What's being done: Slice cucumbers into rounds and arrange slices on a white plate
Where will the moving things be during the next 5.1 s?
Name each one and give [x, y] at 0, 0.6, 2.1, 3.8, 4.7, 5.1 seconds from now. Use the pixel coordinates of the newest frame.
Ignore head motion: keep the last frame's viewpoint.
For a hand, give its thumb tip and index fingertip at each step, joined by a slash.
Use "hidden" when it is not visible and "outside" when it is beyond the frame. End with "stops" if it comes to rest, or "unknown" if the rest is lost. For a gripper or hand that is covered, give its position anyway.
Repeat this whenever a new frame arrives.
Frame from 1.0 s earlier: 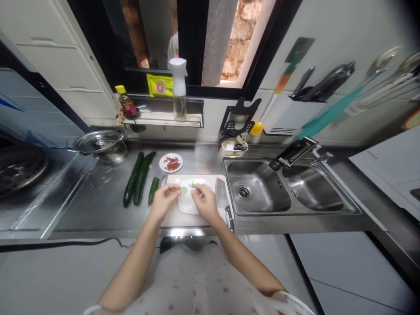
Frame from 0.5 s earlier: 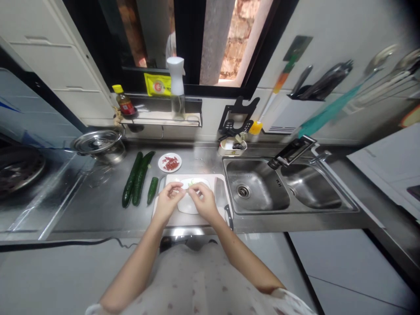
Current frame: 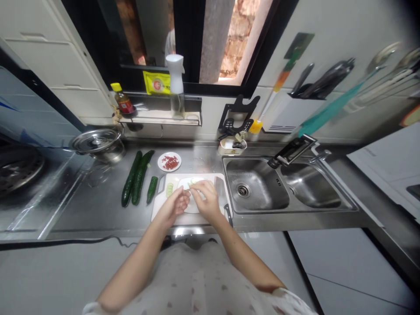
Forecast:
thin cucumber slice: [186, 191] [186, 187] [190, 186] [203, 190] stops
left hand: [184, 186]/[188, 195] [188, 190]/[185, 186] [191, 188]/[187, 181] [201, 191]/[200, 192] [201, 191]/[201, 190] [202, 195]/[205, 192]
right hand: [193, 190]/[188, 190] [193, 193]/[188, 191] [193, 189]/[194, 191] [207, 189]/[207, 190] stops

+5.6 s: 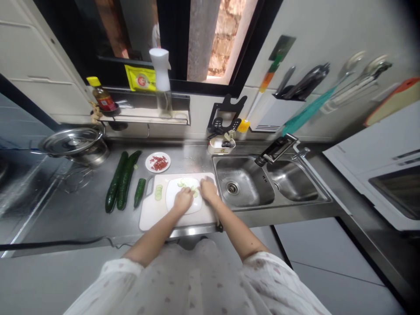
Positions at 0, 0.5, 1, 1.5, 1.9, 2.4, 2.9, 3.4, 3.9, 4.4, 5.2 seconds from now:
left hand: [191, 196]/[195, 194] [191, 195]/[194, 193] [190, 197]/[194, 192] [190, 196]/[194, 193] [190, 195]/[194, 193] [190, 195]/[194, 193] [190, 195]/[194, 194] [186, 194]/[191, 190] [156, 201]/[155, 196] [158, 199]/[155, 197] [160, 193]/[158, 192]
right hand: [200, 187]/[201, 184] [200, 187]/[202, 184] [199, 188]/[202, 188] [200, 188]/[201, 189] [201, 190]/[201, 191] [198, 189]/[201, 189] [202, 187]/[202, 183] [204, 195]/[202, 191] [195, 209]/[192, 208] stops

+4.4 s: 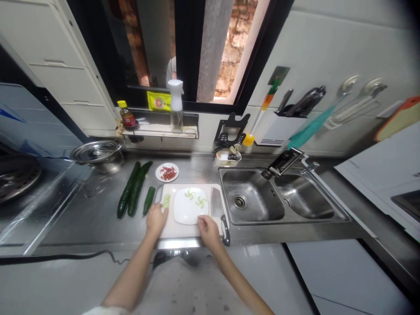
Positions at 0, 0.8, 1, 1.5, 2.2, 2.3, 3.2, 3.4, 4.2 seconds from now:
thin cucumber slice: [165, 205] [168, 203] [182, 206] [191, 211] [188, 203] [188, 204] [187, 196] stops
left hand: [165, 208]/[162, 205] [168, 202]/[166, 201] [181, 205]/[180, 205] [191, 212]/[191, 211] [187, 199]/[191, 200] [188, 201]/[190, 198] [189, 198]/[185, 188] [190, 199]/[186, 188] [192, 199]/[189, 190]
right hand: [200, 220]/[197, 219] [200, 220]/[197, 218] [196, 213]/[193, 207] [191, 212]/[191, 213] [193, 202]/[190, 202] [193, 202]/[190, 203] [192, 202]/[188, 201] [192, 202]/[188, 201] [193, 199]/[192, 202]

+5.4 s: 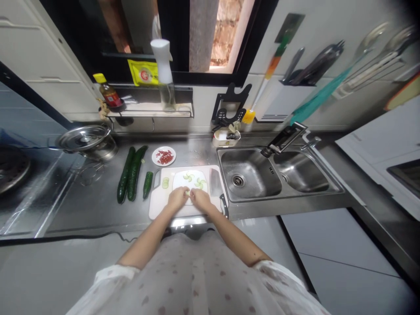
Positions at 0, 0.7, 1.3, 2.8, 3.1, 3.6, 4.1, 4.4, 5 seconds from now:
thin cucumber slice: [165, 185] [165, 185] [165, 185] [165, 185] [165, 185] [166, 183] [177, 185] [181, 183] [183, 182]
left hand: [186, 194]/[188, 190] [187, 195]/[188, 191] [187, 195]/[188, 192] [184, 193]/[185, 188] [164, 188]/[163, 185] [164, 186]/[163, 185] [176, 183]/[175, 182] [182, 182]/[179, 179] [184, 181]/[181, 173]
right hand: [192, 194]/[191, 195] [192, 199]/[191, 199] [192, 200]/[191, 199] [193, 198]/[192, 195] [198, 199]/[195, 195] [201, 199]/[197, 198] [192, 187]/[189, 183] [184, 182]/[183, 183] [187, 182]/[186, 184]

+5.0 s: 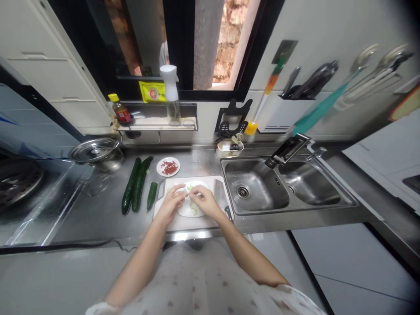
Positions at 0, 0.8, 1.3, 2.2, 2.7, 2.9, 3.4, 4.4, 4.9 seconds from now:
thin cucumber slice: [188, 194] [188, 193] [191, 206] [193, 208] stops
left hand: [188, 193]/[185, 185] [188, 196]/[185, 191] [188, 207]/[188, 206] [189, 208]/[189, 208] [189, 214]/[194, 208] stops
right hand: [192, 194]/[190, 196] [192, 196]/[191, 197] [196, 203]/[195, 203] [196, 205]/[196, 206] [196, 205]/[195, 206] [196, 205]/[196, 206] [199, 205]/[199, 205] [199, 208]/[197, 210] [200, 207]/[199, 209]

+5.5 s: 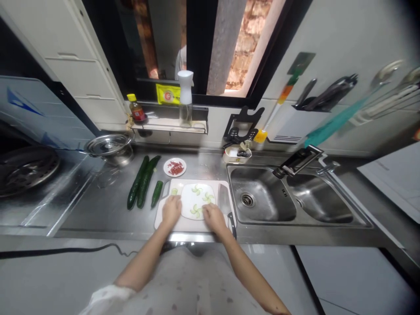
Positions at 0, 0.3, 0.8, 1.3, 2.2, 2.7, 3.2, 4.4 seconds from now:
thin cucumber slice: [174, 192] [173, 192] [175, 193] [186, 191] [190, 194] [191, 195] [189, 191] [188, 191]
left hand: [179, 202]/[181, 197] [172, 194]/[170, 193] [173, 195]/[173, 194] [184, 189]/[183, 187] [190, 191]/[189, 196] [191, 193]/[190, 190] [191, 194]/[188, 185] [186, 193]/[187, 188]
right hand: [205, 210]/[202, 208] [205, 209]/[203, 209] [207, 209]/[203, 210] [201, 197]/[197, 193] [196, 192]/[194, 195] [195, 194]/[192, 196] [194, 195]/[192, 198] [191, 197]/[190, 199]

